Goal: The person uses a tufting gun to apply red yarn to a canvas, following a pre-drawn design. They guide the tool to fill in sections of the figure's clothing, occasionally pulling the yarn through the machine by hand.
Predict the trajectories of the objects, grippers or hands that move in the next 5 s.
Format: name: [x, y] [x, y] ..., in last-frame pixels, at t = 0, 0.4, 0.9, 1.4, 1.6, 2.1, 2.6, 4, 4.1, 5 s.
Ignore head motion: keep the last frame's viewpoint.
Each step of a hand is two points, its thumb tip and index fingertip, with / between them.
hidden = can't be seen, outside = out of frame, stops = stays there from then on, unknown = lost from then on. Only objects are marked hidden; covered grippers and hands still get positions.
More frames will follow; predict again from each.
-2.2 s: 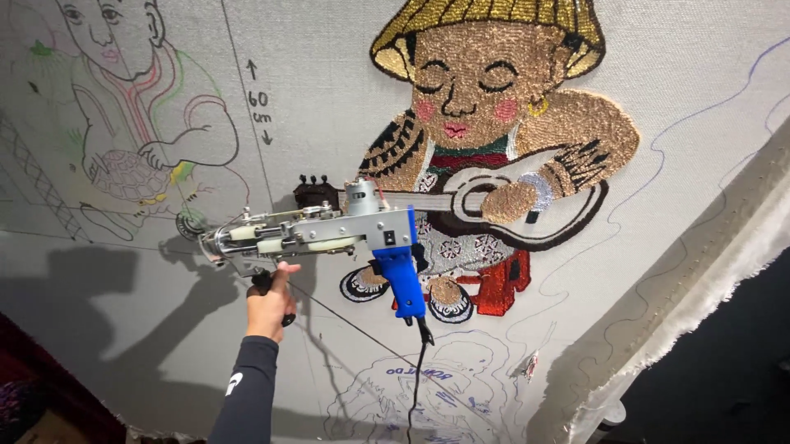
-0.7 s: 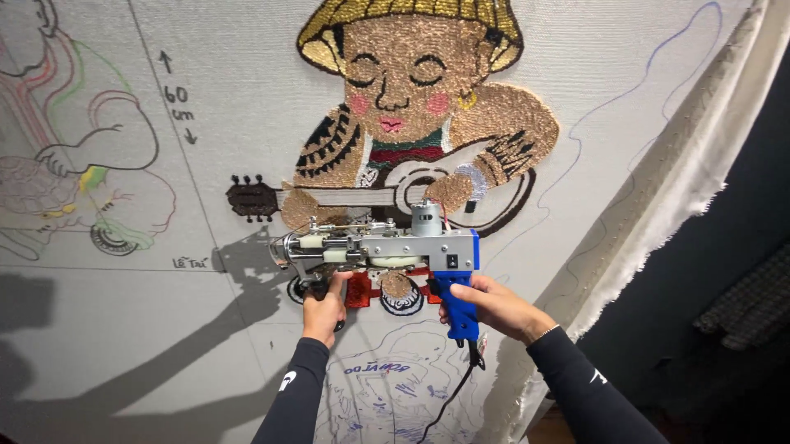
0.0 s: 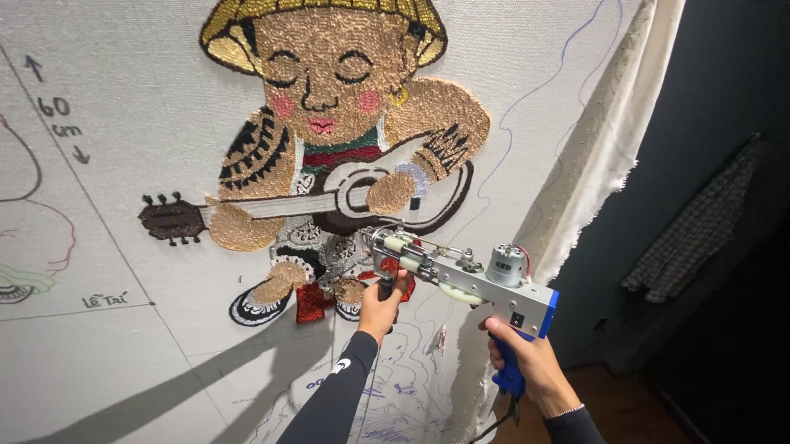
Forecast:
silver tufting gun with blue handle: [475, 286] [490, 295] [485, 292] [482, 289] [481, 287] [478, 283] [468, 279] [450, 279] [450, 278] [463, 280]
dark yarn strand: [370, 388] [402, 363] [402, 364] [394, 365] [395, 364] [394, 362] [397, 358] [391, 358] [392, 355] [375, 359]
left hand: [404, 280]/[407, 283] [424, 283]/[421, 290] [419, 285]/[416, 294] [415, 290]/[411, 297] [414, 290]/[408, 299] [410, 291]/[404, 300] [412, 282]/[404, 286] [390, 262]/[382, 275] [389, 261]/[381, 275] [400, 268]/[394, 269]
right hand: [490, 323]/[484, 331] [499, 331]/[493, 337] [492, 328]/[487, 333] [490, 324]/[485, 330] [488, 321]/[483, 329] [484, 317]/[481, 324] [467, 311]/[471, 318] [446, 313]/[452, 321] [447, 314]/[452, 321] [461, 316]/[463, 321]

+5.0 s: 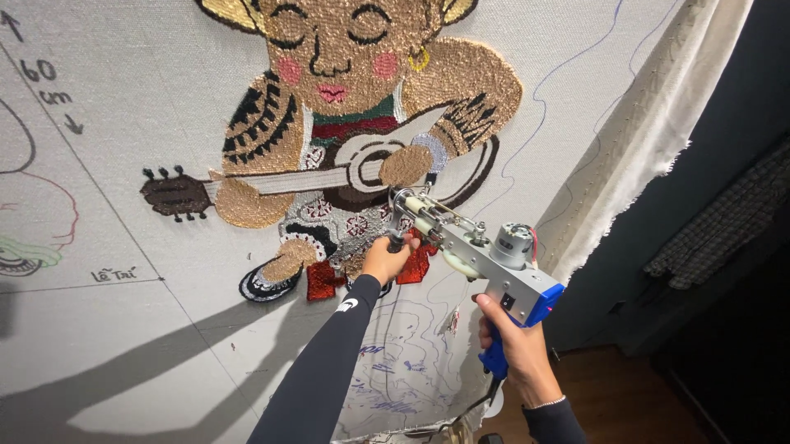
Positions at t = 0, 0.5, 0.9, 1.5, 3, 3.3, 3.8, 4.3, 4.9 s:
silver tufting gun with blue handle: [483, 260] [512, 272] [513, 273] [508, 270] [467, 255] [470, 256] [474, 256] [487, 261] [531, 266]
dark yarn strand: [388, 338] [414, 343] [416, 342] [417, 341] [403, 334] [406, 332] [409, 332] [409, 336] [429, 334]
left hand: [415, 244]/[408, 244] [445, 258]/[442, 254] [446, 255]/[444, 255] [447, 261]/[442, 266] [421, 236]/[417, 235] [418, 238]/[417, 235] [416, 234]/[412, 239] [423, 240]/[422, 237] [451, 247]/[451, 251]
right hand: [482, 301]/[483, 305] [525, 315]/[504, 316] [528, 316]/[506, 318] [521, 312]/[501, 318] [468, 295]/[475, 303] [468, 295]/[473, 306] [469, 297]/[472, 305] [490, 302]/[484, 304] [549, 313]/[520, 311]

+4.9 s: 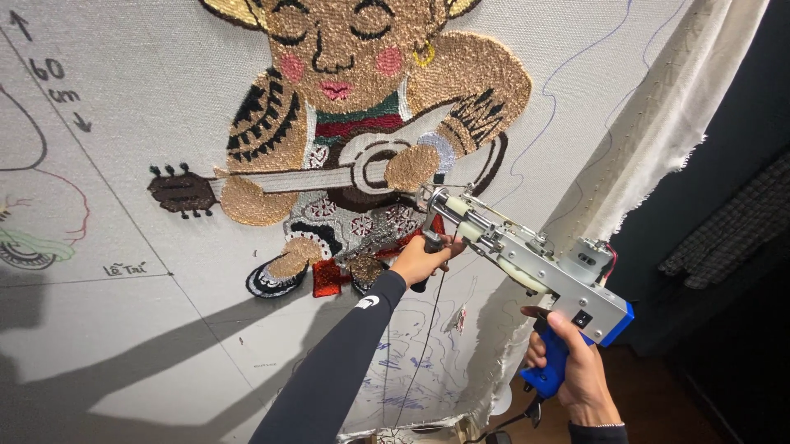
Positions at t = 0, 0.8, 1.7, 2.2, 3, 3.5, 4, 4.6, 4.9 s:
silver tufting gun with blue handle: [537, 266] [538, 278] [532, 278] [535, 278] [521, 275] [521, 273] [518, 267] [509, 261] [482, 260]
dark yarn strand: [431, 333] [444, 338] [436, 342] [433, 343] [424, 346] [424, 347] [421, 344] [420, 340] [414, 338]
left hand: [455, 246]/[455, 250] [402, 201]/[398, 203] [405, 209]/[399, 212] [405, 207]/[401, 209] [455, 267]/[447, 260] [450, 259]/[447, 259] [449, 261]/[444, 265] [447, 256]/[441, 256] [432, 248]/[421, 244]
right hand: [553, 316]/[524, 313] [557, 327]/[535, 327] [550, 328]/[527, 327] [553, 328]/[530, 327] [538, 323]/[515, 322] [536, 322]/[513, 321] [532, 316]/[510, 316] [517, 305]/[505, 308] [480, 301]/[487, 305]

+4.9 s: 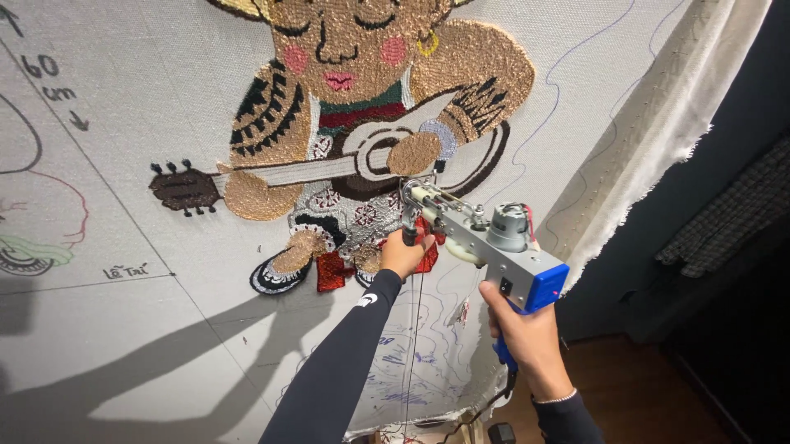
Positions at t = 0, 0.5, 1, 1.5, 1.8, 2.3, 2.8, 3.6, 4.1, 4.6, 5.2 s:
silver tufting gun with blue handle: [483, 248] [476, 251] [479, 249] [482, 249] [487, 250] [525, 256] [516, 255] [499, 245] [485, 245] [481, 245] [491, 248]
left hand: [432, 238]/[420, 234] [397, 225]/[390, 230] [395, 229]/[390, 232] [397, 223]/[391, 232] [409, 229]/[402, 235] [452, 239]/[455, 237] [452, 247]/[450, 247] [441, 234]/[439, 232] [428, 224]/[427, 226] [423, 223]/[423, 231] [427, 222]/[428, 224]
right hand: [484, 288]/[491, 291] [472, 290]/[475, 299] [475, 288]/[476, 298] [477, 289]/[476, 298] [490, 293]/[483, 295] [541, 304]/[517, 306] [532, 301]/[510, 305] [504, 284]/[498, 290] [485, 284]/[485, 292] [483, 284]/[482, 295] [494, 288]/[486, 291]

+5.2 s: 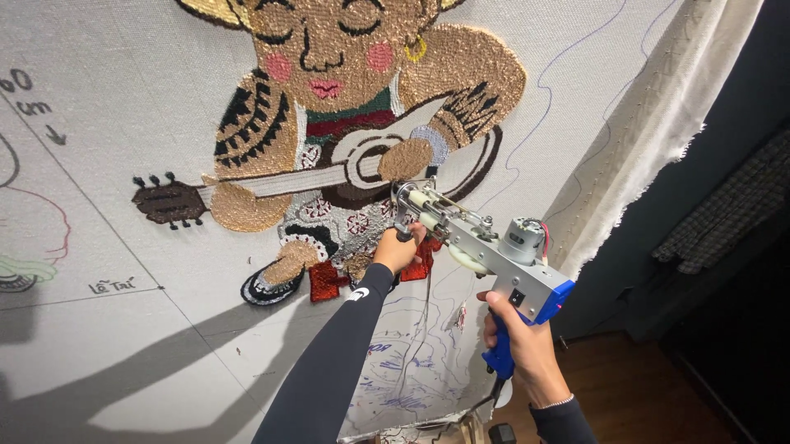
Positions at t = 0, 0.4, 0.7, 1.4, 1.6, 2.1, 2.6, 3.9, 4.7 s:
silver tufting gun with blue handle: [488, 255] [513, 262] [519, 265] [510, 262] [505, 256] [477, 250] [481, 253] [509, 260] [495, 250]
left hand: [423, 230]/[424, 231] [442, 244]/[443, 241] [449, 249]/[451, 252] [445, 251]/[444, 252] [442, 248]/[441, 248] [422, 231]/[419, 235] [423, 229]/[418, 235] [444, 251]/[443, 247] [436, 239]/[435, 239]
right hand: [490, 297]/[483, 301] [533, 309]/[506, 309] [541, 311]/[513, 310] [532, 305]/[508, 310] [520, 300]/[503, 304] [479, 291]/[481, 300] [481, 293]/[478, 303] [528, 305]/[506, 309] [503, 290]/[494, 296]

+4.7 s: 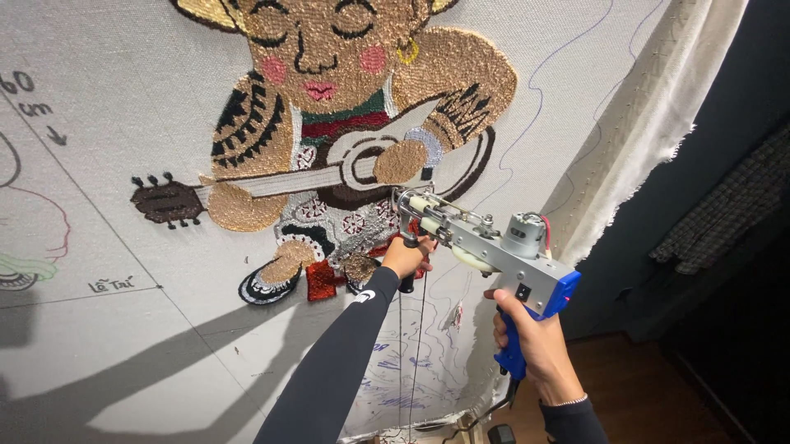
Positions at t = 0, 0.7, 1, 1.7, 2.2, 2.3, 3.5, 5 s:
silver tufting gun with blue handle: [491, 253] [474, 251] [477, 251] [515, 262] [530, 264] [530, 267] [526, 274] [528, 276]
dark yarn strand: [420, 333] [410, 330] [414, 329] [430, 331] [434, 338] stops
left hand: [433, 242]/[432, 242] [411, 234]/[412, 242] [413, 230]/[412, 243] [446, 244]/[446, 248] [416, 220]/[403, 217] [398, 204]/[385, 202] [393, 197]/[388, 200] [407, 234]/[401, 236]
right hand: [498, 293]/[490, 299] [479, 293]/[478, 302] [481, 291]/[478, 302] [537, 310]/[512, 313] [553, 312]/[526, 312] [552, 314]/[525, 315] [550, 323]/[524, 324] [552, 326]/[524, 326]

